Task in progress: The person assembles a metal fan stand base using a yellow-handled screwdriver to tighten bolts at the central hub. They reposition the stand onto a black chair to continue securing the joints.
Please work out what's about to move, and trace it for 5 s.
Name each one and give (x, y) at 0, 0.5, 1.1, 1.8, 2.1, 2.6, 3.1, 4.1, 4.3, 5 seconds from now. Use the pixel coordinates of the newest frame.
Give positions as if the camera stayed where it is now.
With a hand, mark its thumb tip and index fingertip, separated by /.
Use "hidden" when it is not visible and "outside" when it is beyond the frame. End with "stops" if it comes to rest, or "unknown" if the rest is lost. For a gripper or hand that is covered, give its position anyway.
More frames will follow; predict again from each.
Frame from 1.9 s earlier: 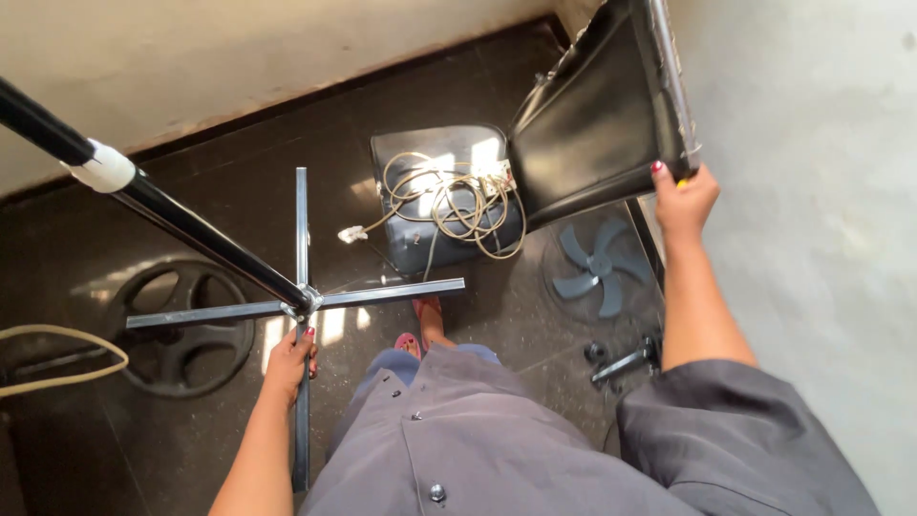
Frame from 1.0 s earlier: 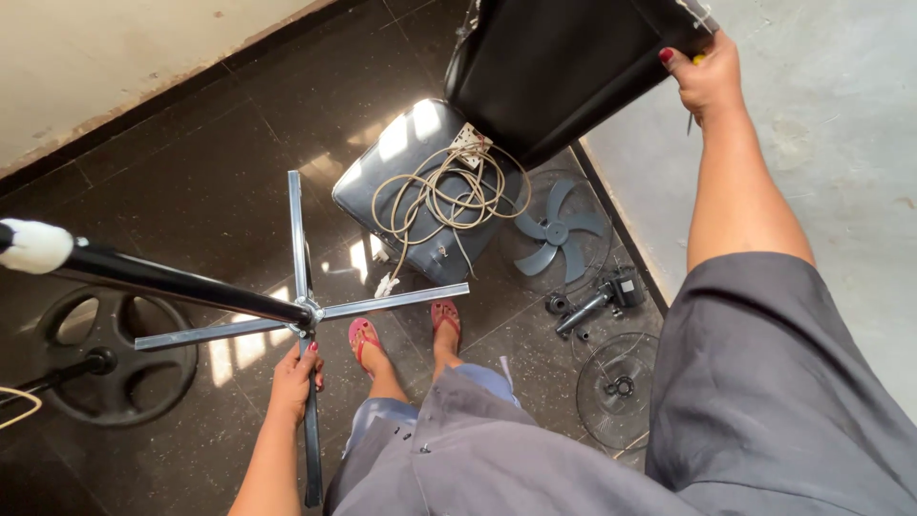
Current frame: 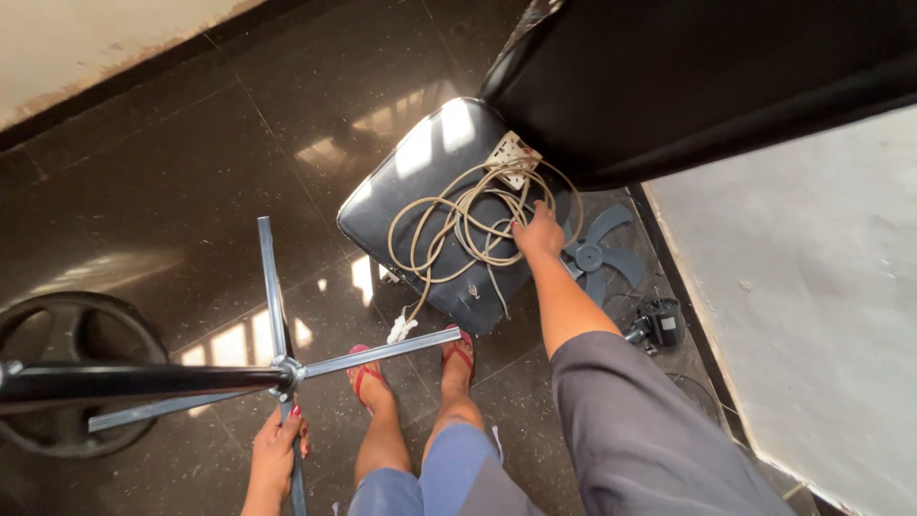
metal fan stand with cross base: (279, 377) (266, 383) (209, 485) outside outside outside outside (106, 368) (111, 368) (56, 380)
coiled extension cord with socket box: (484, 215) (469, 230) (444, 259) (357, 278) (255, 297) outside outside (103, 172) (110, 182) (109, 245)
yellow-handled screwdriver: hidden hidden hidden (500, 305) (499, 339) (397, 276) outside (173, 204) (177, 204) (102, 185)
left hand: (298, 414)/(305, 408) (288, 417)/(295, 419) outside outside outside outside outside (148, 390)/(156, 380) (153, 389)/(162, 381) (85, 411)/(95, 392)
right hand: (514, 225)/(539, 201) (500, 224)/(513, 221) (486, 257)/(491, 261) (437, 249)/(446, 259) (429, 242)/(437, 261) (260, 121)/(280, 129) outside (137, 172)/(143, 173) (144, 178)/(140, 174) (54, 186)/(45, 179)

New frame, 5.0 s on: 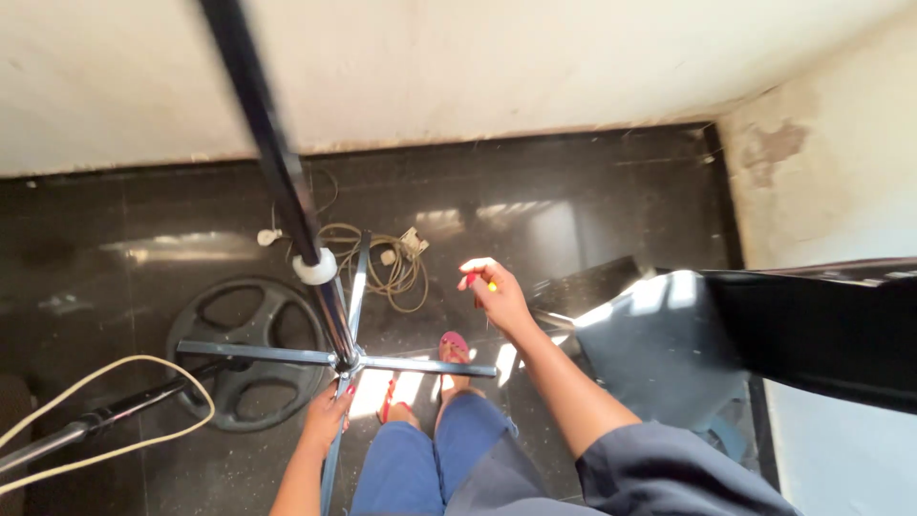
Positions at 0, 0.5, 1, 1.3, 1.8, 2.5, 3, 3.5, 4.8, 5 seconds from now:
metal fan stand with cross base: (347, 358) (417, 401) outside outside outside (705, 506) (699, 497) (652, 399) (652, 383) (652, 386)
yellow-handled screwdriver: (491, 288) outside outside outside outside (777, 509) outside (663, 463) (677, 413) (678, 416)
left hand: (353, 389)/(354, 375) (410, 439)/(407, 413) (578, 514)/(566, 465) (569, 497)/(553, 438) (437, 491)/(416, 452) (443, 490)/(427, 453) (500, 478)/(493, 442) (593, 398)/(594, 385) (636, 389)/(638, 382) (636, 390)/(638, 384)
right hand: (470, 278)/(463, 270) outside/(653, 427) outside outside outside (747, 497)/(761, 486) outside/(775, 488) (705, 474)/(683, 464) (677, 412)/(684, 409) (678, 413)/(685, 412)

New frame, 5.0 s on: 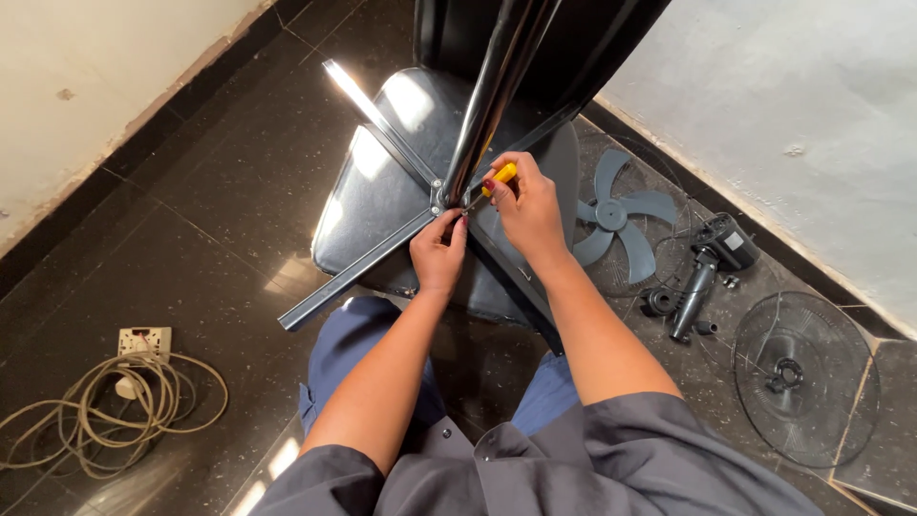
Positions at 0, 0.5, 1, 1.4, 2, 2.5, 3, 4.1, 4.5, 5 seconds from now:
yellow-handled screwdriver: (494, 181) (496, 181) (499, 180) (498, 180) (493, 183) (488, 185) (486, 186) (530, 269) (523, 265) (508, 271)
left hand: (462, 219)/(457, 211) (468, 217)/(463, 209) (469, 216)/(464, 207) (468, 215)/(463, 206) (466, 215)/(462, 206) (465, 215)/(460, 206) (464, 214)/(458, 204) (470, 220)/(472, 212) (485, 233)/(484, 214) (467, 236)/(466, 221)
right hand: (489, 178)/(494, 167) (487, 176)/(495, 168) (490, 179)/(496, 165) (502, 186)/(502, 157) (508, 183)/(495, 161) (501, 182)/(487, 164) (497, 188)/(477, 166) (514, 209)/(510, 217) (491, 217)/(494, 224) (467, 224)/(469, 235)

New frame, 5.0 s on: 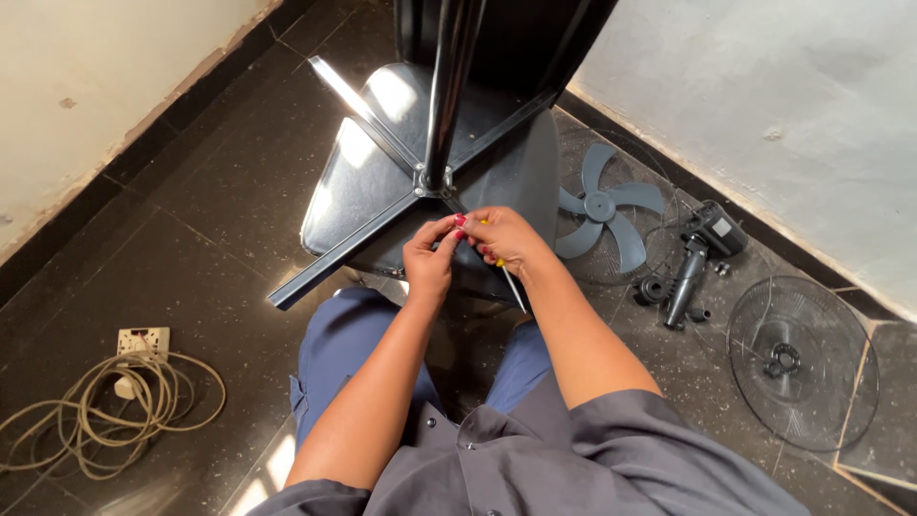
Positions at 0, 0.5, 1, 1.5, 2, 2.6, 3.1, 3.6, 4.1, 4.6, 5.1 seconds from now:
metal fan stand with cross base: (433, 178) (424, 177) (417, 177) stops
yellow-handled screwdriver: (502, 265) (488, 185) (434, 165) (420, 159) (424, 158) (421, 170) (420, 172) (419, 173) (415, 170) (423, 172) (415, 173)
left hand: (461, 231)/(459, 217) (374, 216)/(369, 212) (397, 216)/(393, 208) stops
right hand: (461, 221)/(463, 232) (503, 175)/(506, 163) (409, 171)/(433, 158) (395, 168)/(421, 150) (398, 166)/(425, 147) (408, 158)/(423, 151) (417, 179)/(403, 175) (426, 169)/(417, 165) (424, 170)/(416, 152) (435, 170)/(412, 161) (426, 171)/(404, 153)

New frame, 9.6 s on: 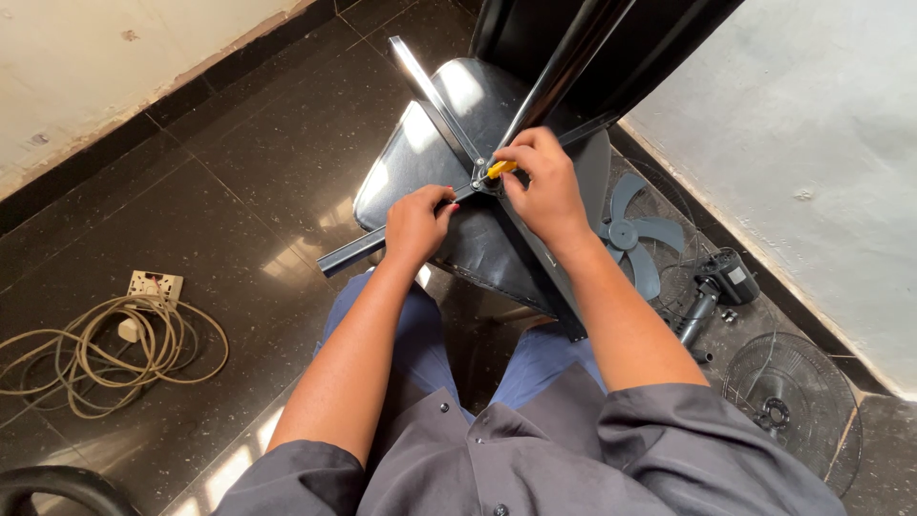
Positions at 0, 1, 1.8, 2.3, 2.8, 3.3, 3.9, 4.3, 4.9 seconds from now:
yellow-handled screwdriver: (497, 169) (495, 167) (497, 171) (494, 174) (499, 166) (500, 169) (507, 178) (539, 210) (552, 222)
left hand: (453, 205)/(451, 195) (452, 205)/(450, 195) (452, 205)/(449, 194) (453, 204)/(450, 194) (453, 204)/(450, 194) (453, 204)/(450, 194) (451, 201)/(448, 194) (453, 187)/(446, 183) (465, 181)/(466, 177)
right hand: (504, 174)/(496, 153) (494, 176)/(489, 161) (498, 173)/(492, 158) (509, 174)/(490, 163) (502, 168)/(498, 135) (510, 175)/(494, 158) (523, 187)/(503, 174) (570, 218)/(586, 208) (581, 235)/(594, 234)

